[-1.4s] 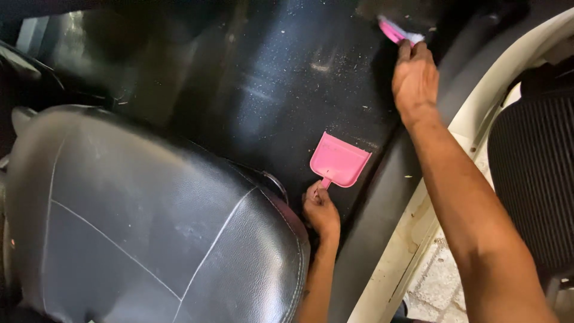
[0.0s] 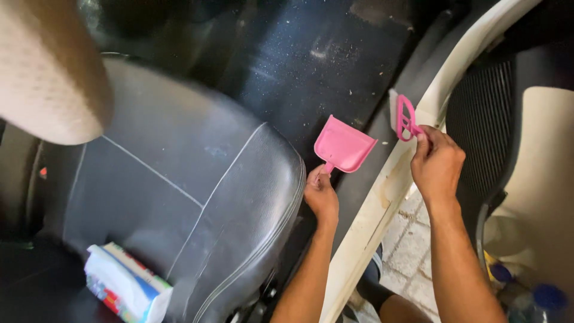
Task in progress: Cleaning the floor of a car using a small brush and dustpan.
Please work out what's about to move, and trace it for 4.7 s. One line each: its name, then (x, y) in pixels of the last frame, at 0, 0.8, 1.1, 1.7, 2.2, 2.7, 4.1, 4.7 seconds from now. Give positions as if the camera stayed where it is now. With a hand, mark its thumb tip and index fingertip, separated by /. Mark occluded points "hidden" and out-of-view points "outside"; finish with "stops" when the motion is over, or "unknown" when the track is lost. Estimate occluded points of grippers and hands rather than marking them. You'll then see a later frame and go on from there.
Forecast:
small pink dustpan: (343, 146) (367, 202) (406, 262) (428, 322) outside outside outside outside
small pink hand brush: (404, 118) (413, 219) (469, 317) outside outside outside (308, 255) (392, 278)
left hand: (323, 170)/(323, 165) (344, 226)/(346, 218) (385, 296)/(390, 282) outside outside outside outside outside
right hand: (422, 134)/(421, 126) (438, 248)/(438, 233) outside outside outside outside (327, 248)/(319, 239) (415, 297)/(410, 286)

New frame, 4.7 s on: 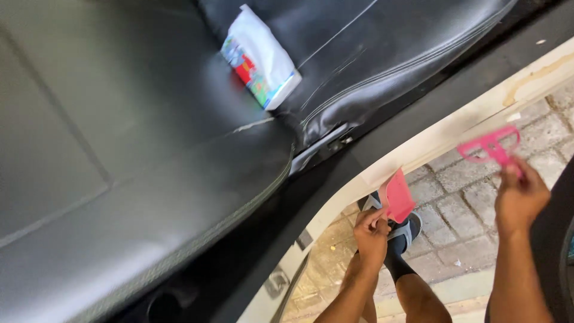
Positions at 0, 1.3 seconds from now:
small pink dustpan: (396, 197) outside
small pink hand brush: (491, 146) outside
left hand: (384, 216)/(385, 208) outside
right hand: (508, 165)/(507, 158) outside

